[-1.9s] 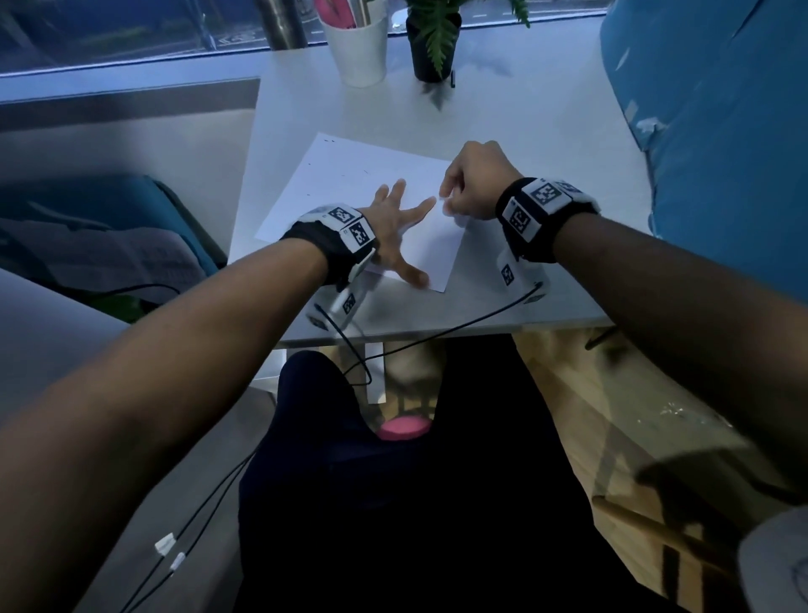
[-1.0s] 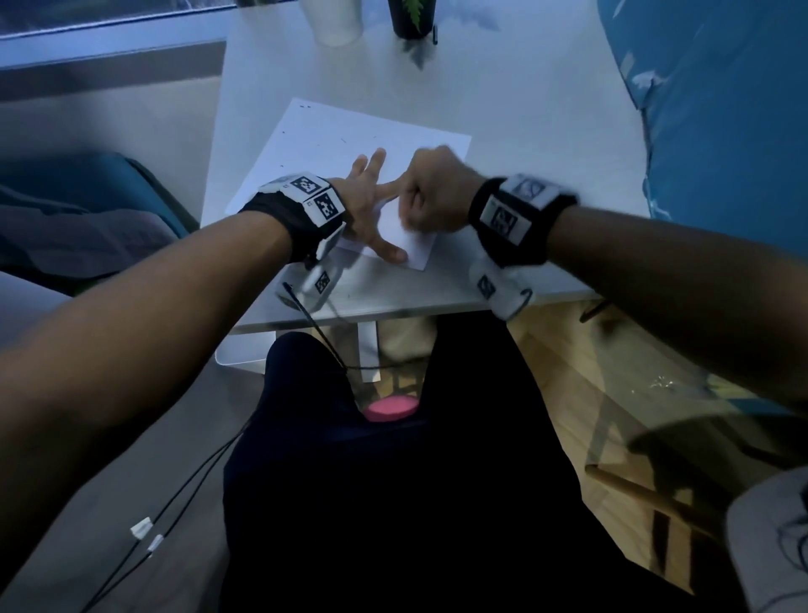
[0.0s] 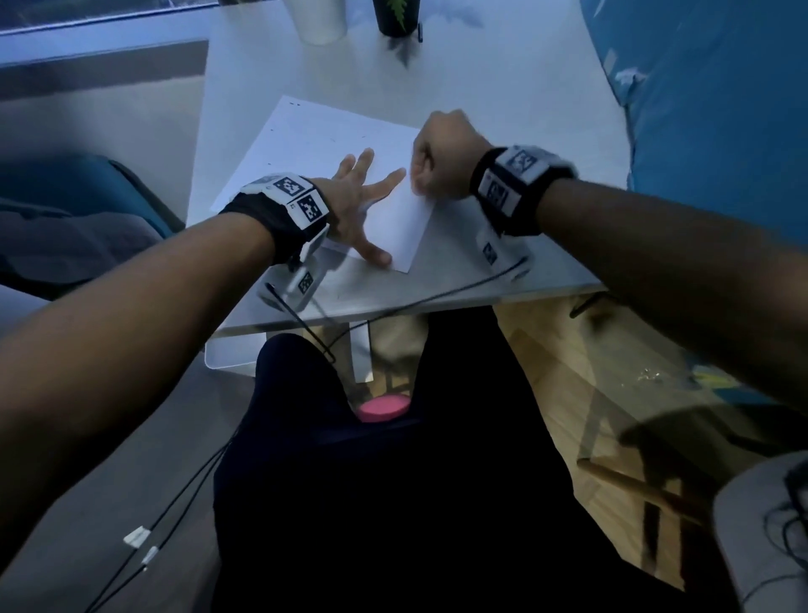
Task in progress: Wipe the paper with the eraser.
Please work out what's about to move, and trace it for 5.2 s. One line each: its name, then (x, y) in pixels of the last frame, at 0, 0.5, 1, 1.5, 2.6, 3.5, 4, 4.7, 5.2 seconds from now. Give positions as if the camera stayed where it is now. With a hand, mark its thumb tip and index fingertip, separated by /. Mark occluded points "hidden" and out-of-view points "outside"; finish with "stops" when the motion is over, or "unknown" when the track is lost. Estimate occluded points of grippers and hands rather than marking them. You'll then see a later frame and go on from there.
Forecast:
small white eraser: hidden (427, 190) hidden hidden (421, 174) hidden hidden hidden hidden
left hand: (388, 270)/(400, 172) (382, 257)/(393, 182) (385, 269)/(398, 167) (383, 269)/(394, 168) (399, 245)/(392, 169) (389, 256)/(410, 157) (389, 260)/(410, 157) (387, 263)/(412, 162) (383, 264)/(411, 160)
right hand: (428, 177)/(429, 189) (434, 184)/(431, 187) (403, 179)/(421, 185) (392, 204)/(401, 214) (431, 171)/(429, 179) (443, 172)/(446, 172) (410, 186)/(421, 190) (400, 202)/(413, 210) (422, 163)/(431, 166)

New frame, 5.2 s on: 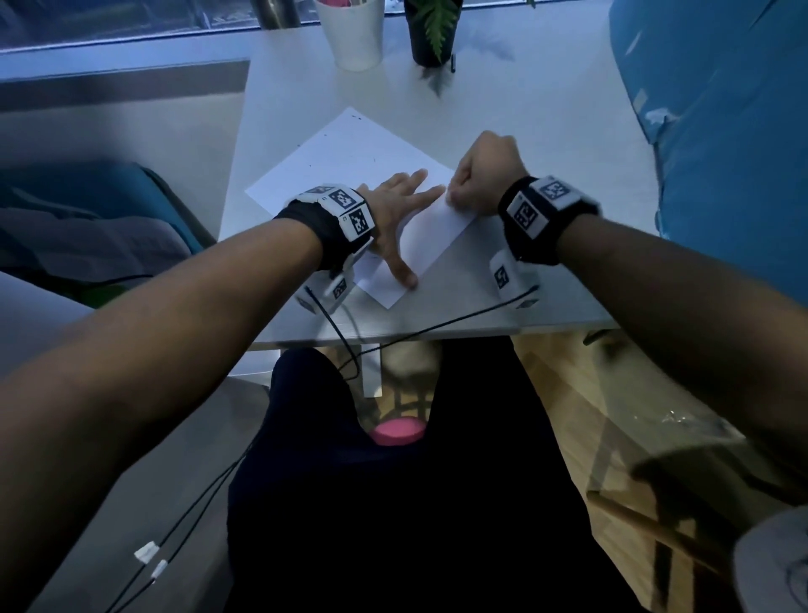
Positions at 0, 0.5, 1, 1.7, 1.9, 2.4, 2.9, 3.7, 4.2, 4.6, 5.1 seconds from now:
white paper sheet: (371, 179) (372, 179) (374, 177) (373, 170) (371, 167) (364, 183) (386, 188) (402, 174) (394, 178) (390, 184) (345, 179)
small white eraser: hidden hidden hidden (409, 224) (391, 217) (361, 235) hidden hidden hidden hidden hidden
left hand: (408, 288)/(441, 187) (404, 291)/(438, 186) (406, 293)/(439, 186) (371, 269)/(378, 216) (371, 263)/(366, 210) (331, 282)/(299, 188) (333, 285)/(298, 184) (330, 291)/(332, 186) stops
right hand: (452, 191)/(460, 194) (477, 194)/(481, 204) (479, 188)/(477, 192) (412, 225)/(412, 224) (394, 219)/(392, 220) (374, 227)/(359, 236) (334, 248)/(336, 256) (354, 228)/(350, 239) (366, 249)/(359, 262) (356, 259)/(353, 270) (357, 213)/(355, 220)

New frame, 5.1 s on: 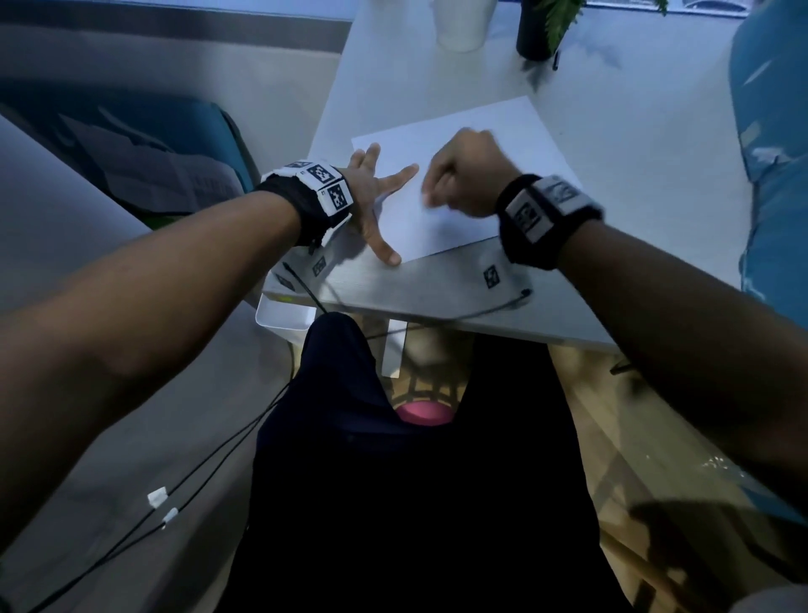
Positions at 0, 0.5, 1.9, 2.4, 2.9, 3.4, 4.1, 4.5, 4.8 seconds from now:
white paper sheet: (429, 158) (463, 171) (478, 166) (481, 167) (465, 172) (465, 179) (429, 198) (488, 160) (455, 178)
small white eraser: hidden (474, 204) hidden hidden (481, 201) (479, 199) (422, 178) (446, 186) (464, 191)
left hand: (395, 268)/(415, 165) (465, 294)/(471, 225) (415, 263)/(423, 186) (414, 262)/(423, 183) (440, 264)/(423, 183) (423, 229)/(385, 172) (418, 244)/(384, 150) stops
right hand: (439, 194)/(434, 201) (476, 205)/(480, 200) (428, 216)/(434, 226) (432, 221)/(436, 228) (487, 198)/(488, 195) (485, 197)/(487, 194) (425, 173)/(429, 170) (420, 171)/(427, 187) (474, 183)/(474, 189)

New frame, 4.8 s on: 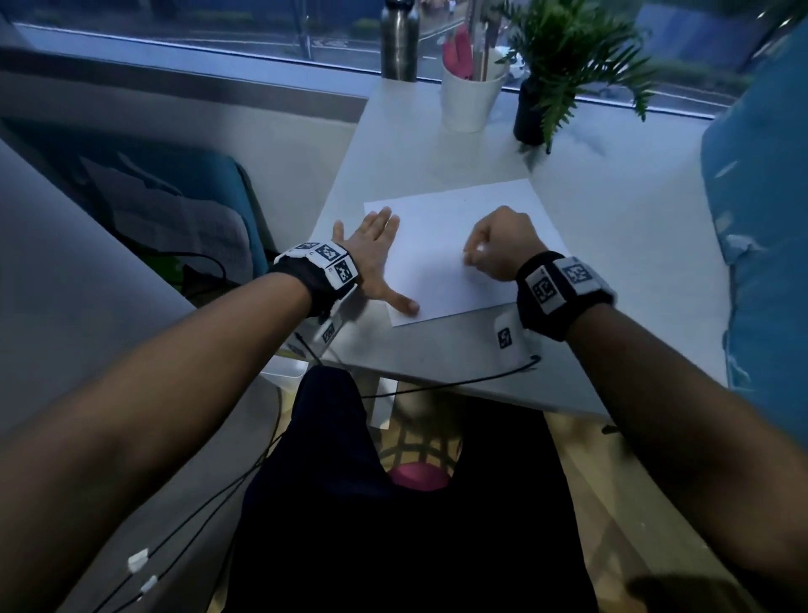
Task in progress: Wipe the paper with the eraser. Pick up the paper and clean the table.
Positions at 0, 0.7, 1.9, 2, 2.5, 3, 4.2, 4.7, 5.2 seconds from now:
white paper sheet: (457, 246) (458, 243) (490, 46) (483, 20) (457, 32) (454, 84) (489, 198) (466, 213) (451, 278)
small white eraser: (466, 259) (515, 233) outside outside (550, 107) (526, 93) (556, 176) (550, 213) (471, 281)
left hand: (419, 309)/(393, 216) (425, 311)/(405, 231) (409, 63)/(402, 43) (394, 40)/(394, 26) (357, 4)/(360, 40) (365, 67)/(367, 20) (394, 170)/(369, 115) (386, 182)/(386, 149) (400, 271)/(392, 221)
right hand: (475, 253)/(475, 257) (519, 231)/(517, 232) outside outside (548, 112)/(556, 100) (528, 92)/(535, 84) (554, 173)/(559, 171) (552, 212)/(556, 209) (476, 282)/(474, 284)

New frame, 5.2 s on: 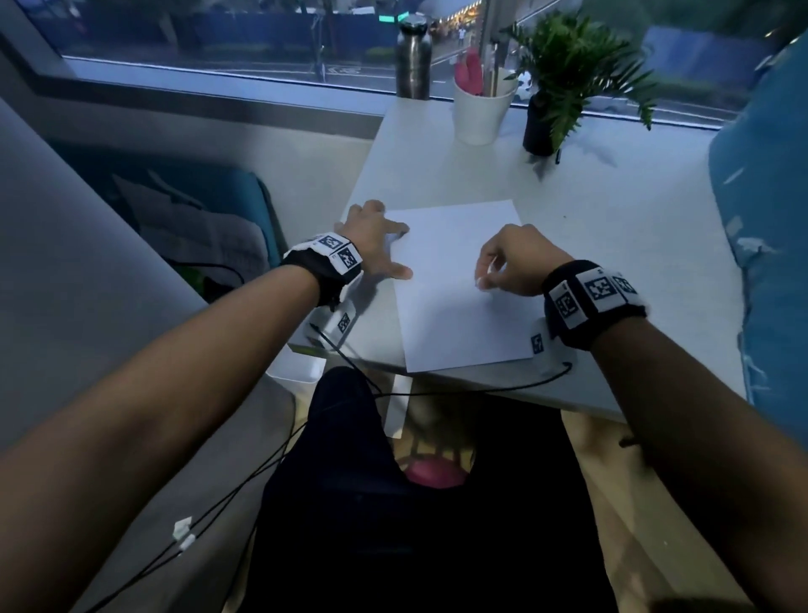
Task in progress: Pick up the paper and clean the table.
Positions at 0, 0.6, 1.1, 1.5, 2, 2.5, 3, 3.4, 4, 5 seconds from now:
white paper sheet: (461, 281) (445, 276) (464, 281) (465, 277) (470, 278) (479, 202) (525, 114) (589, 96) (784, 133) (803, 129)
small white eraser: (480, 282) (411, 245) hidden hidden hidden (543, 185) (613, 98) (710, 70) outside outside
left hand: (412, 274)/(404, 227) (412, 276)/(406, 227) (412, 275)/(406, 226) (411, 274)/(401, 221) (425, 268)/(409, 211) (421, 170)/(395, 106) (441, 113)/(451, 77) (494, 99)/(496, 88) (630, 331)/(642, 279) (586, 261)/(579, 221)
right hand: (485, 283)/(483, 284) (413, 243)/(415, 246) (441, 252)/(438, 260) (498, 250)/(498, 257) (509, 244)/(523, 241) (542, 188)/(542, 189) (616, 98)/(629, 86) (705, 79)/(716, 69) outside outside

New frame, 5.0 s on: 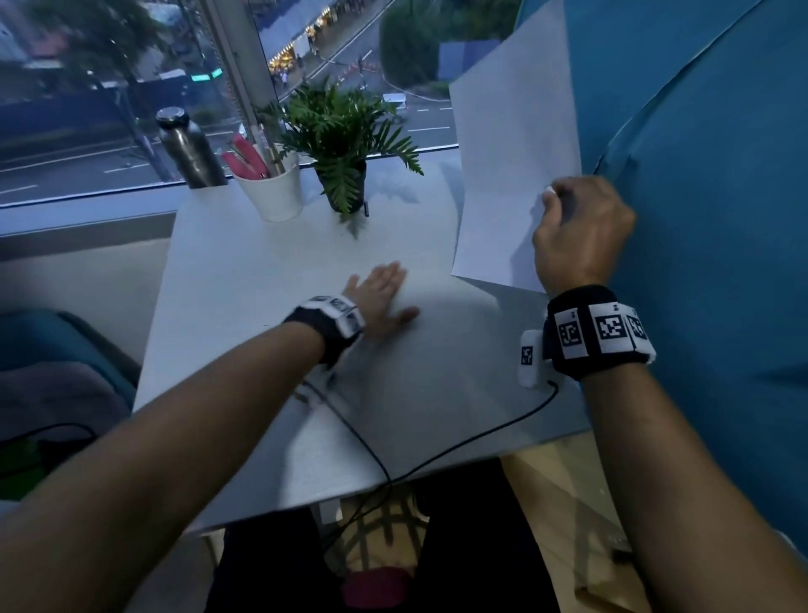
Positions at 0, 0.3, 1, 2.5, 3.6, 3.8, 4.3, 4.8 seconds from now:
white paper sheet: (518, 164) (514, 155) (485, 207) (488, 288) stops
small white eraser: (549, 192) (543, 185) (520, 219) hidden (476, 347) stops
left hand: (416, 308)/(401, 268) (415, 292)/(381, 245) (330, 311)/(290, 275) (492, 477)/(508, 416) (359, 355)/(334, 306) (410, 359)/(389, 302) (337, 334)/(299, 290) (333, 326)/(302, 287)
right hand: (555, 190)/(551, 191) (549, 185)/(546, 182) (528, 210)/(527, 211) (480, 339)/(481, 343) (476, 350)/(471, 309) (480, 353)/(475, 311) (470, 393)/(479, 367) (469, 382)/(495, 337)

